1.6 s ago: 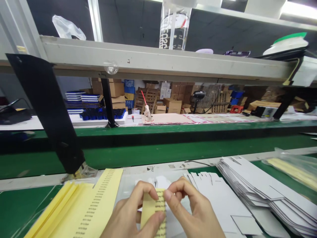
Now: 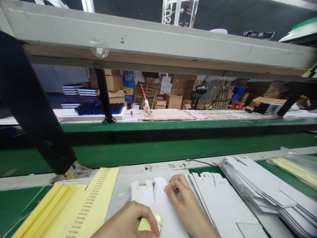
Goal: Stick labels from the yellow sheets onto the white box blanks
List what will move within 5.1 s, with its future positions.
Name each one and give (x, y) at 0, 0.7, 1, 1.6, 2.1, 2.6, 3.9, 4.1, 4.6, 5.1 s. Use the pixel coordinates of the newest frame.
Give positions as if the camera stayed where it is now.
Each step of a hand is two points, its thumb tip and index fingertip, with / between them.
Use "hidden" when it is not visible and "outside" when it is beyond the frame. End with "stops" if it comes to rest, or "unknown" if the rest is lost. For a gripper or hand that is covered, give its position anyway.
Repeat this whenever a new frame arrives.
yellow label strip: (149, 225) (149, 227) (150, 224) (144, 214) (148, 217) (147, 213) (147, 217) (145, 216) (142, 211) (149, 212)
white box blank: (165, 213) (165, 213) (167, 217) (230, 219) (232, 210) (232, 210) (232, 210) (232, 210) hidden hidden
white box blank: hidden hidden hidden (166, 217) (166, 217) (166, 217) (166, 217) (165, 213) (240, 208) (237, 208)
left hand: (157, 237)/(158, 237) outside/(154, 234) (154, 232)/(155, 227) (154, 205)/(149, 193) (154, 213)/(153, 208) (152, 210)/(152, 207) (154, 211)/(152, 208) (154, 202)/(149, 200) (151, 196)/(138, 169) (156, 212)/(148, 179)
right hand: (170, 184)/(170, 193) (166, 185)/(173, 184) (171, 189)/(173, 184) (216, 176)/(215, 174) (160, 187)/(163, 197) (165, 180)/(169, 190) (164, 183)/(166, 183) (165, 189)/(167, 181) (224, 170)/(223, 166) (161, 188)/(163, 197)

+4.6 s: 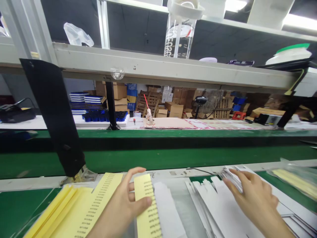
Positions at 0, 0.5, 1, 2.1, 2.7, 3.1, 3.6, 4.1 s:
yellow label strip: (147, 208) (152, 211) (150, 214) (150, 216) (150, 216) (148, 214) (146, 211) (149, 214)
white box blank: (167, 213) (167, 213) (167, 213) (167, 213) (167, 216) (168, 217) (227, 220) (233, 220)
left hand: (156, 194)/(143, 172) (159, 211)/(152, 182) (157, 214)/(148, 186) (157, 213)/(150, 188) (159, 208)/(146, 181) (160, 198)/(145, 176) (155, 196)/(147, 176) (158, 204)/(152, 177)
right hand: (221, 176)/(220, 173) (163, 189)/(165, 197) (165, 184)/(170, 195) (166, 188)/(169, 194) (166, 199)/(169, 189) (170, 203)/(170, 190) (216, 184)/(212, 179) (158, 189)/(159, 196)

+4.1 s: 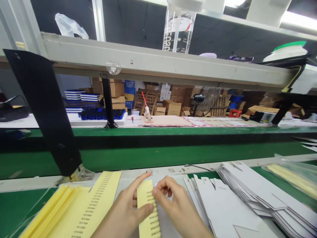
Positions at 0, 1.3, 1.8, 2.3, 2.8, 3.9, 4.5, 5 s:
yellow label strip: (149, 212) (150, 217) (151, 222) (144, 216) (145, 211) (150, 216) (149, 219) (149, 220)
white box blank: (166, 223) (166, 223) (166, 223) (165, 217) (237, 217) (225, 210) stops
left hand: (158, 202)/(151, 175) (153, 204)/(150, 187) (153, 206)/(150, 189) (152, 191)/(142, 183) (155, 192)/(146, 186) (155, 205)/(152, 182) (153, 214)/(149, 184) (153, 213)/(149, 184)
right hand: (158, 187)/(159, 194) (165, 188)/(168, 198) (164, 187)/(165, 190) (170, 200)/(170, 197) (240, 208)/(249, 202) (165, 183)/(165, 191) (162, 186)/(166, 196) (163, 187)/(165, 197)

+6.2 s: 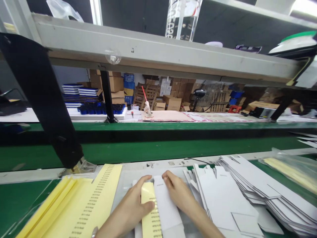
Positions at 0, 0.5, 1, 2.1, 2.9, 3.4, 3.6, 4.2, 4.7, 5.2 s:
yellow label strip: (151, 212) (147, 207) (147, 203) (150, 201) (149, 206) (147, 204) (147, 206) (148, 207) (144, 207) (135, 199)
white box blank: (166, 208) (190, 206) (223, 198) (213, 185) (213, 185) (213, 185) (213, 185) (213, 185) (213, 185) hidden
white box blank: hidden hidden (164, 203) (164, 203) (164, 203) (164, 203) (164, 203) (164, 203) (162, 206) (189, 195)
stack of white box blanks: (219, 203) (219, 203) (219, 203) (210, 191) stops
left hand: (156, 201)/(152, 177) (156, 188)/(148, 169) (158, 190)/(149, 173) (161, 190)/(151, 172) (148, 193)/(150, 183) (149, 198)/(149, 188) (149, 198)/(149, 188) (149, 198)/(149, 187) (150, 194)/(149, 184) (146, 184)/(140, 162)
right hand: (166, 177)/(163, 180) (197, 167)/(192, 163) (233, 201)/(234, 195) (188, 197)/(180, 185) (164, 170)/(165, 179) (163, 178)/(166, 186) (163, 178)/(166, 186) (164, 180)/(165, 177) (161, 188)/(165, 179) (192, 162)/(190, 157)

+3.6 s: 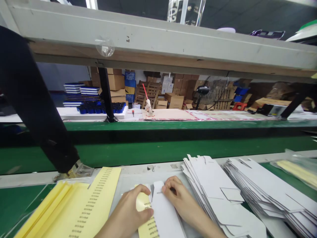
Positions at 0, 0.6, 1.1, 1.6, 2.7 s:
yellow label strip: (147, 217) (147, 219) (142, 220) (131, 216) (150, 215)
white box blank: (164, 213) (164, 213) (164, 218) (194, 209) (230, 208)
left hand: (149, 208)/(149, 195) (149, 209)/(149, 195) (149, 206)/(149, 192) (144, 198)/(138, 168) (160, 223)/(155, 176)
right hand: (165, 185)/(168, 195) (165, 187)/(166, 183) (162, 196)/(166, 185) (198, 168)/(195, 162) (162, 194)/(162, 204)

